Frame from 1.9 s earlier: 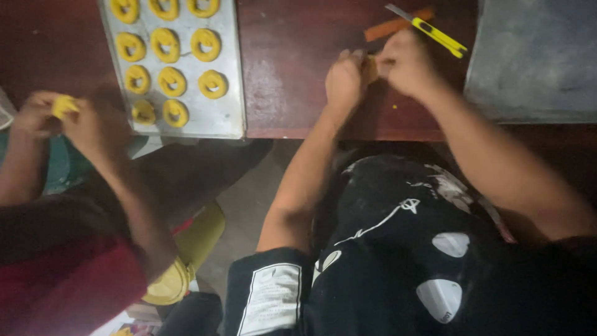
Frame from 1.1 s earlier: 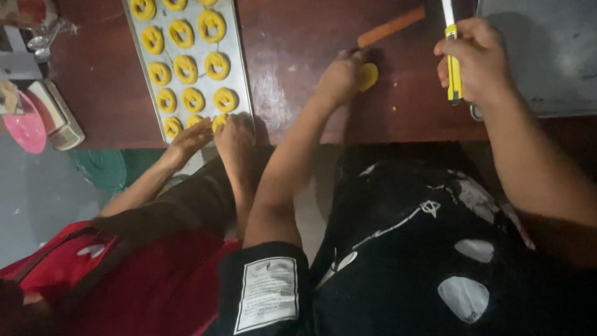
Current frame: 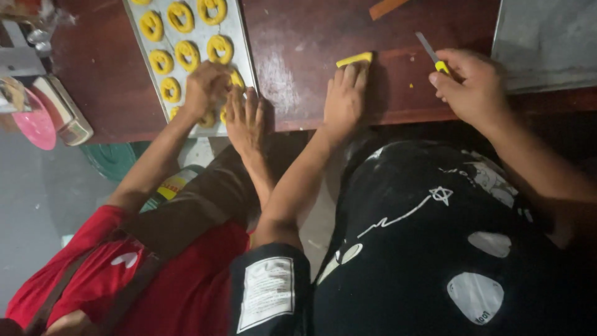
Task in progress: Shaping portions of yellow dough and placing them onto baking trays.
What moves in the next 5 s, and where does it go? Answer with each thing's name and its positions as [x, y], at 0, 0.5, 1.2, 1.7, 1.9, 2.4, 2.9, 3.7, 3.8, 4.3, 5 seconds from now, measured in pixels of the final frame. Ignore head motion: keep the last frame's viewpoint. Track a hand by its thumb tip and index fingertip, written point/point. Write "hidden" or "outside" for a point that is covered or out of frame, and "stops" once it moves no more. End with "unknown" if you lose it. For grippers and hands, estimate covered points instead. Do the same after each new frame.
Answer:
yellow utility knife: [442, 68] [458, 75] [399, 66] [402, 61] [406, 64] [420, 60] [406, 71] [375, 65] [375, 64] outside outside
yellow dough piece: [354, 61] [357, 61] [360, 61] [360, 56] [362, 60] [355, 74] [349, 53] [359, 54] [360, 53] [359, 60] [393, 50]
left hand: [361, 87]/[367, 61] [393, 25]/outside [355, 75]/[356, 54] [359, 61]/[363, 36] [360, 50]/[366, 32] [358, 76]/[346, 64] [352, 50]/[351, 28] [358, 57]/[352, 58] [358, 58]/[353, 59] [365, 70]/[349, 53] [372, 49]/[385, 37]
right hand: [435, 77]/[439, 56] [447, 82]/[453, 57] [402, 80]/[389, 67] [407, 80]/[393, 64] [423, 82]/[406, 65] [422, 76]/[412, 60] [405, 86]/[401, 68] [376, 75]/[370, 59] [378, 75]/[372, 60] [387, 56]/[380, 35] [407, 52]/[398, 38]

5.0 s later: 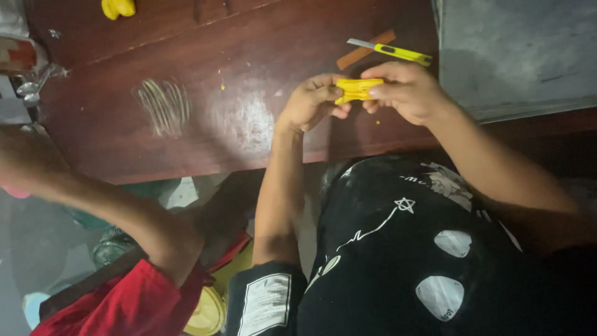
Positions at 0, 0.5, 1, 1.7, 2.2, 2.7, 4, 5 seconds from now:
yellow dough piece: [358, 90] outside outside hidden hidden outside stops
yellow dough piece: hidden hidden hidden hidden outside [322, 25] [336, 58] [374, 16]
left hand: [340, 89]/[351, 79] [395, 40]/[390, 22] [341, 82]/[335, 72] outside outside [299, 16]/[314, 7] [327, 55]/[332, 46] [369, 12]/outside
right hand: [371, 90]/[363, 79] outside outside [449, 7]/outside outside [332, 17]/[327, 21] outside outside

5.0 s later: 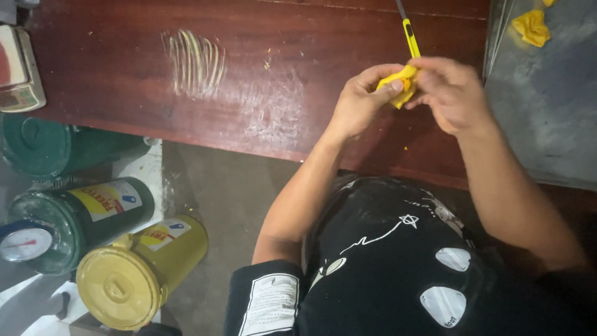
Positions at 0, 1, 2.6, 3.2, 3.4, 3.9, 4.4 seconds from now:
yellow utility knife: [409, 33] [409, 33] hidden [452, 107] [445, 113] [450, 143] [430, 135]
yellow dough piece: [398, 87] [369, 112] hidden [347, 117] [338, 103] [349, 114] [354, 113]
left hand: [397, 83]/[402, 69] [363, 116]/[364, 104] [388, 92]/[367, 55] [347, 113]/[349, 98] [345, 98]/[334, 81] [364, 83]/[357, 58] [345, 128]/[353, 114]
right hand: [424, 76]/[416, 62] [376, 118]/[378, 105] [404, 56]/[410, 52] [441, 107]/[438, 103] [433, 117]/[431, 111] [438, 139]/[442, 131] [414, 141]/[418, 125]

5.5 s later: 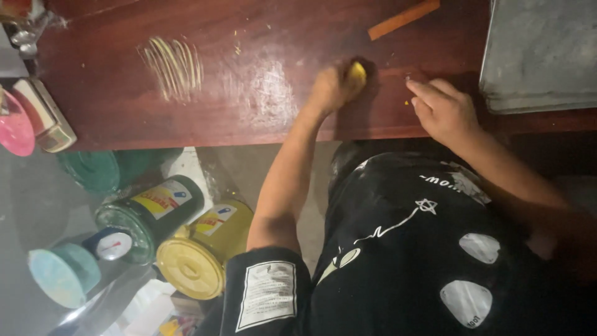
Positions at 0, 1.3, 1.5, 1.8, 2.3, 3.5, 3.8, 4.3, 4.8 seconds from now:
yellow utility knife: [413, 84] [411, 89] [412, 88] [412, 87] [410, 85] [403, 60] outside stops
yellow dough piece: [356, 75] [353, 75] [344, 88] [353, 88] [362, 79] [358, 76] [362, 81] [402, 65] outside
left hand: [357, 80]/[351, 67] [354, 64]/[357, 50] [345, 101]/[346, 85] [357, 92]/[346, 83] [366, 72]/[372, 57] [367, 85]/[356, 78] [365, 83]/[358, 66] [394, 67]/[397, 53] outside
right hand: [414, 98]/[413, 82] [423, 103]/[411, 90] [422, 98]/[413, 84] [420, 100]/[411, 85] [416, 102]/[414, 82] [407, 81]/[400, 62] [381, 81]/[370, 60] [406, 68]/[402, 61] [520, 4]/outside

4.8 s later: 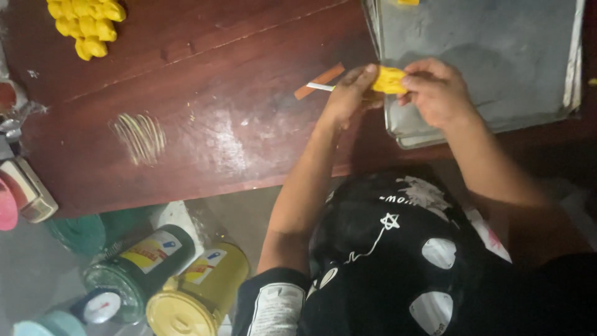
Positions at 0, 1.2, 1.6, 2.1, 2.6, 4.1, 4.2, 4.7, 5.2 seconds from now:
yellow dough piece: [389, 80] [388, 2] stops
yellow dough piece: hidden hidden hidden outside [247, 103] [282, 106] [285, 100] [283, 72] [296, 82]
left hand: [372, 72]/[381, 70] [286, 135]/[280, 128] [216, 71]/[188, 63] outside [228, 97]/[239, 96] [277, 105]/[280, 104] [278, 97]/[282, 95] [276, 67]/[289, 57] [283, 81]/[288, 66]
right hand: [408, 78]/[408, 71] [398, 50]/[419, 9] [386, 82]/[389, 63] [353, 74]/[356, 59] [263, 93]/[261, 65] outside outside [282, 70]/[272, 59] [308, 72]/[296, 59]

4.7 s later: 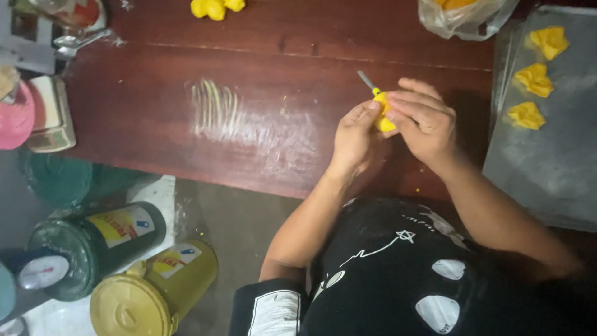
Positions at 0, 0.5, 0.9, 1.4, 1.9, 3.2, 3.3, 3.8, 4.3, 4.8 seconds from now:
yellow utility knife: [375, 91] [375, 91] [375, 91] [375, 91] [375, 91] [465, 132] [469, 136] [468, 151] stops
yellow dough piece: [384, 112] [384, 124] [368, 128] [366, 137] hidden [343, 124] [351, 126] [343, 123] [354, 129] hidden
left hand: [374, 104]/[387, 101] [376, 118]/[382, 107] [358, 151]/[364, 110] [362, 142]/[365, 132] [366, 133]/[366, 127] [346, 122]/[333, 105] [359, 106]/[338, 82] [343, 112]/[340, 101] [357, 112]/[350, 97] [358, 115]/[353, 91]
right hand: [392, 110]/[391, 98] [399, 121]/[393, 106] [391, 149]/[388, 105] [371, 143]/[373, 133] [374, 132]/[374, 129] [438, 138]/[441, 135] [436, 147]/[442, 144] [427, 159]/[427, 158] [423, 163]/[427, 154] [421, 162]/[423, 154]

